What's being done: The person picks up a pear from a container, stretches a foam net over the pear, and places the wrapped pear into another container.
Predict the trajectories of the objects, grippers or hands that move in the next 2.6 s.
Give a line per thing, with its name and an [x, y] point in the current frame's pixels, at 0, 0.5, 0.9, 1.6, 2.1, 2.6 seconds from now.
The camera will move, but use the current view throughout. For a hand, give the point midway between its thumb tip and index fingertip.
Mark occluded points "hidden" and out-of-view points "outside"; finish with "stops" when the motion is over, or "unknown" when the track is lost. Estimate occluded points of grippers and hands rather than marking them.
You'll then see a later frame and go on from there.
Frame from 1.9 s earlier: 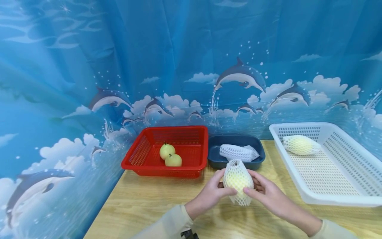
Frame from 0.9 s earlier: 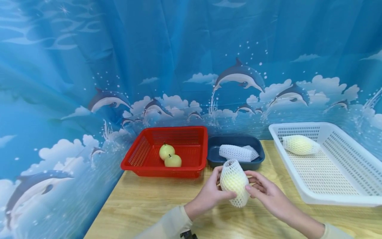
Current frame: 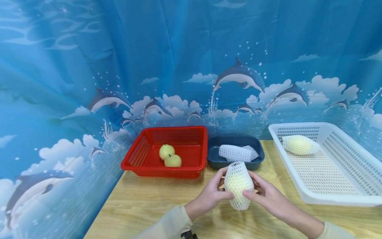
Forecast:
pear wrapped in white foam net: [239, 185] [238, 184] [237, 184] [242, 186] [246, 187] [249, 184]
left hand: [234, 181] [240, 182] [236, 181] [240, 184] [245, 184] [246, 184]

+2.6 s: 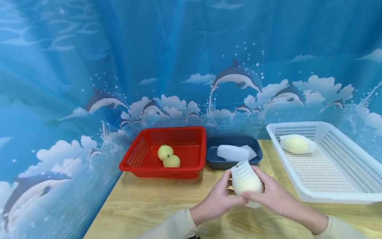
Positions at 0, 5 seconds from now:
pear wrapped in white foam net: [247, 183] [322, 158]
left hand: [245, 183] [304, 187]
right hand: [243, 179] [304, 145]

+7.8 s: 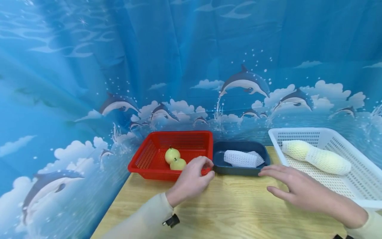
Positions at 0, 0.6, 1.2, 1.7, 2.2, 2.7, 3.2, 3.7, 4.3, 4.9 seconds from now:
left hand: [214, 170] [159, 161] [132, 157] [135, 166] [135, 168] [135, 168] [136, 167] [137, 166] stops
right hand: [261, 182] [259, 188] [255, 187] [246, 184] [219, 167] [194, 158] [180, 156] [173, 165] [176, 167] [177, 167]

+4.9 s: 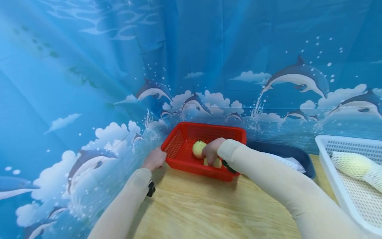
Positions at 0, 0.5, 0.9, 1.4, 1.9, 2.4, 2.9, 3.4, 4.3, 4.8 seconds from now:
yellow pear: [213, 162] [211, 159] [215, 155] [226, 150] [238, 155] [240, 158] [247, 160] [263, 178] [273, 199] [274, 201]
right hand: [206, 163] [205, 160] [208, 155] [219, 149] [232, 155] [233, 157] [241, 161] [257, 178] [267, 197] [267, 198]

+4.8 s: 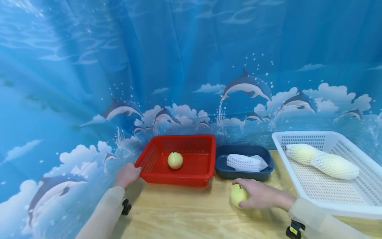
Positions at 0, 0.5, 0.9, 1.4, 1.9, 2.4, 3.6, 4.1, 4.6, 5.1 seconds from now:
white foam net: [244, 163] [244, 163] [244, 163] [244, 163] [244, 163] [244, 163] [243, 158] [237, 150] [235, 164] [238, 188]
left hand: [138, 171] [151, 159] [184, 166] [211, 180] [218, 186] [217, 187] [215, 190] [216, 188] [220, 175] [237, 176]
right hand: [235, 194] [235, 194] [237, 194] [243, 192] [246, 173] [243, 157] [247, 157] [247, 152] [240, 159] [234, 175]

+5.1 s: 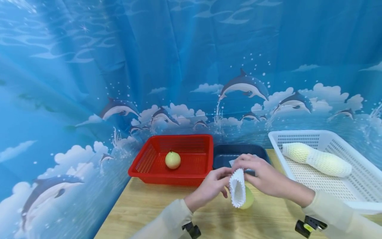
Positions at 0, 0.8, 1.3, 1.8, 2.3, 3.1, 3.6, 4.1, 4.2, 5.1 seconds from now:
yellow pear: [247, 199] [247, 199] [247, 199] [247, 199] [247, 199] [247, 199] [243, 194] [243, 195] [244, 195] [246, 186]
white foam net: [238, 187] [239, 190] [243, 186] [243, 190] [244, 197] [241, 194] [242, 192] [242, 193] [242, 193] [244, 185]
left hand: [235, 175] [232, 181] [229, 180] [229, 186] [230, 192] [228, 186] [240, 197] [240, 199] [239, 199] [243, 191]
right hand: [233, 174] [240, 172] [245, 174] [248, 181] [251, 188] [252, 190] [243, 192] [242, 195] [242, 194] [244, 187]

